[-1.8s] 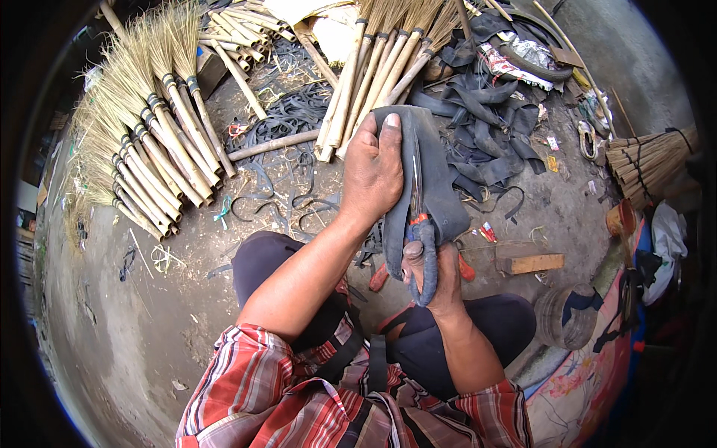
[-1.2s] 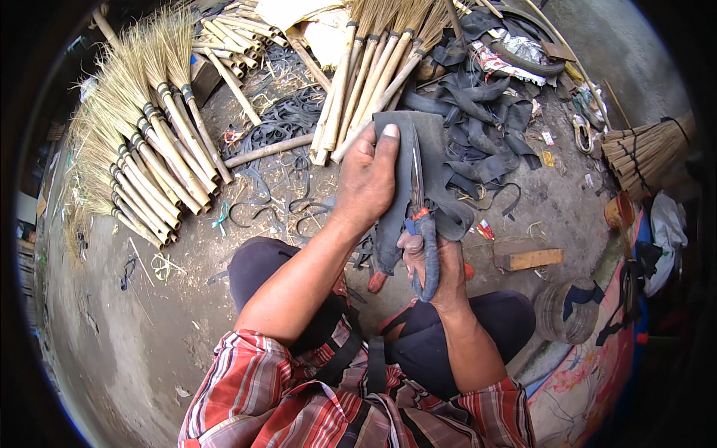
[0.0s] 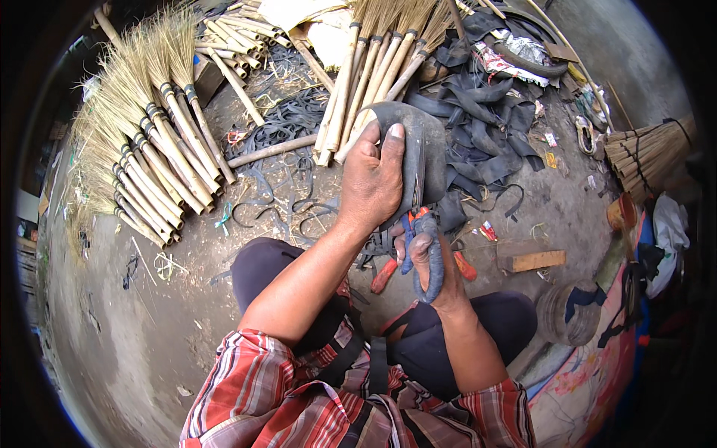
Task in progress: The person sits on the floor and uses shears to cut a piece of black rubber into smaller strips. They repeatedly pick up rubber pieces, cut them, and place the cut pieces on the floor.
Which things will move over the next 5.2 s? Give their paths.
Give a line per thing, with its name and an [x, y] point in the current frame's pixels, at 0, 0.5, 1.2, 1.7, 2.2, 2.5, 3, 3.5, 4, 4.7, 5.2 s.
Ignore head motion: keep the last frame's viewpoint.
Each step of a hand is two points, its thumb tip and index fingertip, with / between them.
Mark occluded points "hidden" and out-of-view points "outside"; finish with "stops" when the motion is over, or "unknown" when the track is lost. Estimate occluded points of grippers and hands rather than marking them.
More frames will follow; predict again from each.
shears with wrapped blue handles: [421, 215] [430, 208] [403, 221] [404, 221] [408, 221] [410, 214] [418, 210] [429, 208] [456, 194] [438, 189] [451, 215]
black rubber piece: [414, 157] [422, 157] [398, 153] [399, 157] [399, 167] [406, 166] [410, 170] [412, 183] [417, 188] [382, 237] [377, 236]
left hand: [398, 125]/[408, 120] [407, 136]/[419, 132] [374, 109]/[383, 111] [379, 115]/[390, 114] [381, 115]/[393, 123] [391, 121]/[395, 129] [402, 128]/[407, 144] [416, 139]/[421, 151] [427, 151]/[422, 163] [444, 192]/[435, 194] [448, 203]/[445, 205]
right hand: [403, 238]/[398, 235] [420, 228]/[402, 235] [386, 245]/[387, 246] [393, 240]/[388, 247] [393, 241]/[391, 251] [395, 238]/[391, 240] [405, 230]/[401, 239] [414, 224]/[405, 233] [434, 210]/[435, 219] [502, 202]/[486, 200] [441, 269]/[422, 230]

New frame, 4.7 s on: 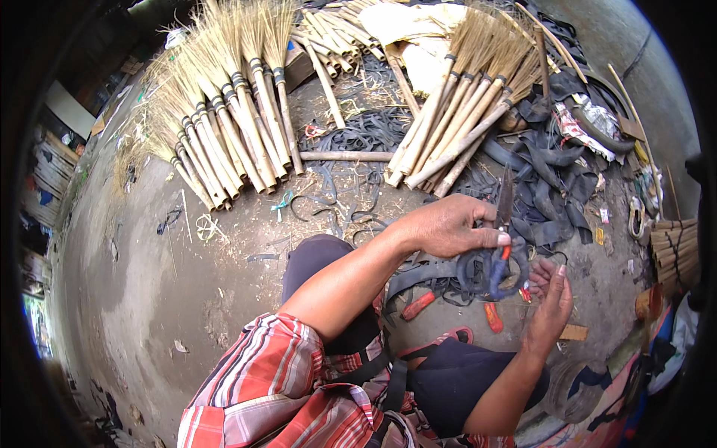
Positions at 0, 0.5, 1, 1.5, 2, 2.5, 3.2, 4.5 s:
shears with wrapped blue handles: [503, 241] [509, 267] [546, 263] [564, 268] [539, 280] [495, 263] [485, 264] [492, 263]
black rubber piece: [443, 270] [438, 268] [491, 273] [502, 271] [503, 246] [478, 178] [487, 190] [493, 212]
left hand: [509, 245]/[498, 244] [510, 256]/[505, 256] [517, 249]/[521, 235] [508, 221]/[493, 259] [509, 238]/[506, 230] [484, 184]/[476, 165] [489, 212]/[475, 170] [495, 233]/[496, 210]
right hand: [552, 267]/[538, 262] [488, 313]/[479, 274] [512, 269]/[519, 250] [532, 267]/[548, 258] [512, 274]/[525, 261] [466, 290]/[474, 273] [463, 294]/[465, 276] [470, 288]/[471, 282]

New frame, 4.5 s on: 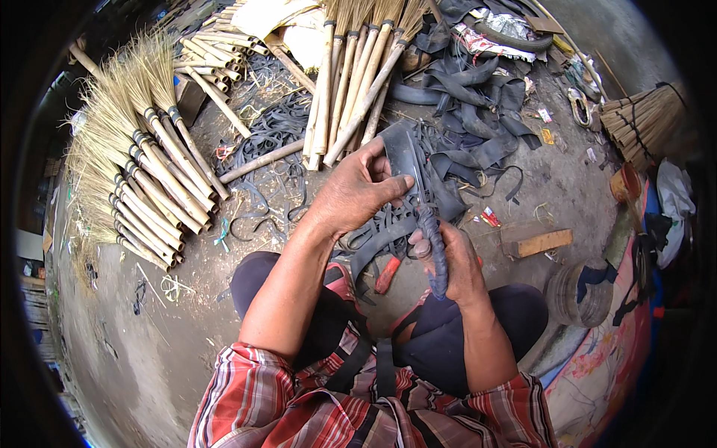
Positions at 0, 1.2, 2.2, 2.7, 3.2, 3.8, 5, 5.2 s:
shears with wrapped blue handles: [427, 213] [417, 213] [408, 217] [406, 215] stops
black rubber piece: [404, 160] [398, 169] [397, 160] [392, 163] [400, 163] [397, 167] [391, 148] [395, 160]
left hand: [414, 181]/[408, 156] [409, 179]/[411, 153] [407, 177]/[396, 135] [397, 159]/[392, 134] [406, 175]/[405, 142] [404, 181]/[405, 143] [403, 181]/[397, 140] [404, 178]/[397, 139]
right hand: [413, 248]/[413, 240] [402, 248]/[413, 236] [393, 242]/[415, 224] [396, 247]/[414, 244] [394, 244]/[425, 244] [388, 248]/[424, 236] [384, 244]/[426, 222] [388, 249]/[427, 235]

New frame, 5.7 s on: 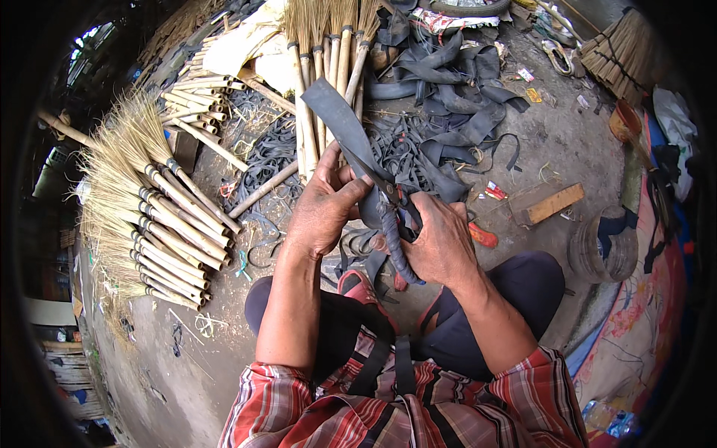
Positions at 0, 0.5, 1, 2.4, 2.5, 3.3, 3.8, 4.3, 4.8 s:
shears with wrapped blue handles: [387, 207] [384, 212] [388, 207] [382, 209] [381, 209] [392, 196] [417, 177] [523, 148] [473, 155]
black rubber piece: [355, 151] [354, 158] [356, 153] [356, 161] [355, 160] [370, 171] [367, 174] [435, 194] [404, 175]
left hand: [371, 178]/[350, 138] [357, 167]/[343, 133] [371, 177]/[361, 139] [353, 156]/[353, 134] [354, 158]/[355, 136] [376, 185]/[384, 165] [371, 177]/[372, 153] [419, 214]/[417, 215] [387, 166]/[399, 167]
right hand: [373, 244]/[412, 212] [371, 247]/[409, 222] [374, 247]/[418, 233] [368, 246]/[407, 229] [366, 245]/[405, 225] [371, 225]/[408, 218] [388, 214]/[404, 200] [481, 157]/[489, 157] [450, 174]/[446, 182]

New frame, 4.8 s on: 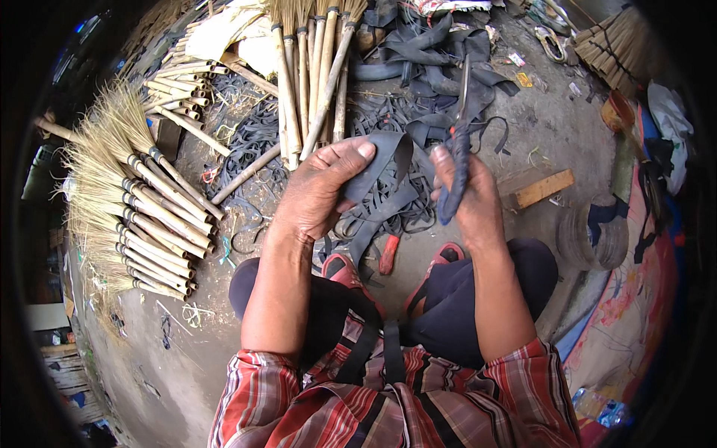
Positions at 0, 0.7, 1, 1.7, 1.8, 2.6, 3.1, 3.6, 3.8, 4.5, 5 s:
shears with wrapped blue handles: [460, 134] [376, 198] [382, 194] [380, 192] [379, 192] [381, 182] [378, 184] [376, 195] [375, 184] stops
black rubber piece: [387, 155] [327, 122] [339, 126] [339, 132] [337, 131] [356, 142] [348, 135] [343, 135] [351, 138] [343, 138] [353, 141]
left hand: [368, 146]/[381, 147] [336, 141]/[313, 115] [349, 150]/[321, 118] [348, 150]/[339, 119] [344, 145]/[335, 117] [362, 157]/[353, 119] [354, 145]/[343, 115] [343, 135]/[337, 111] [354, 149]/[344, 115] [345, 143]/[340, 114] [356, 157]/[355, 126]
right hand: [435, 154]/[432, 162] [370, 234]/[376, 229] [377, 231]/[377, 219] [370, 225]/[383, 226] [369, 225]/[382, 227] [365, 210]/[378, 211] [363, 214]/[376, 216] [363, 224]/[377, 222] [360, 214]/[372, 206] [371, 221]/[376, 214] [364, 215]/[377, 212]

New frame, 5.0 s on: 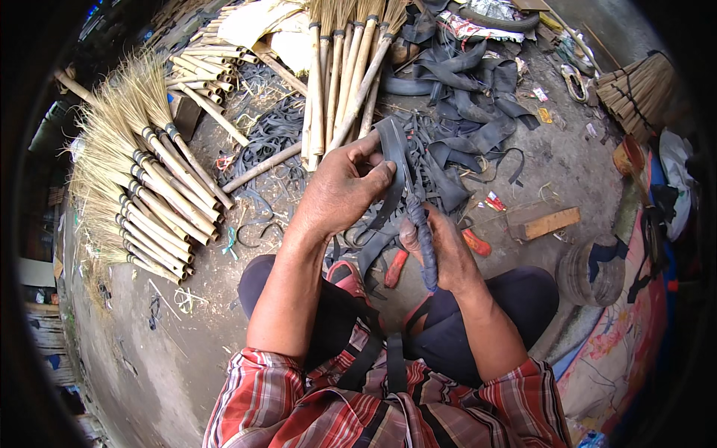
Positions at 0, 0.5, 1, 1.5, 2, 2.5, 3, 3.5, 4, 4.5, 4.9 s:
shears with wrapped blue handles: [412, 200] [406, 203] [410, 200] [406, 200] [400, 205] [393, 208] [402, 202] [397, 204] [393, 206] [398, 204] [398, 201]
black rubber piece: [393, 155] [385, 150] [389, 154] [388, 153] [385, 153] [369, 140] [382, 143] [375, 131] [370, 136] [374, 140] [385, 140]
left hand: [395, 171]/[396, 139] [386, 159]/[383, 128] [389, 163]/[388, 136] [389, 167]/[386, 133] [385, 166]/[384, 130] [372, 146]/[375, 126] [386, 161]/[385, 131] [384, 163]/[389, 141] [373, 147]/[374, 125] [377, 147]/[374, 120] [386, 161]/[383, 130]
right hand: [395, 227]/[404, 226] [390, 231]/[397, 227] [395, 234]/[405, 234] [391, 232]/[402, 225] [384, 234]/[408, 218] [377, 243]/[409, 231] [378, 236]/[421, 233] [374, 236]/[419, 216] [374, 241]/[416, 226] [379, 239]/[419, 233] [376, 232]/[420, 216]

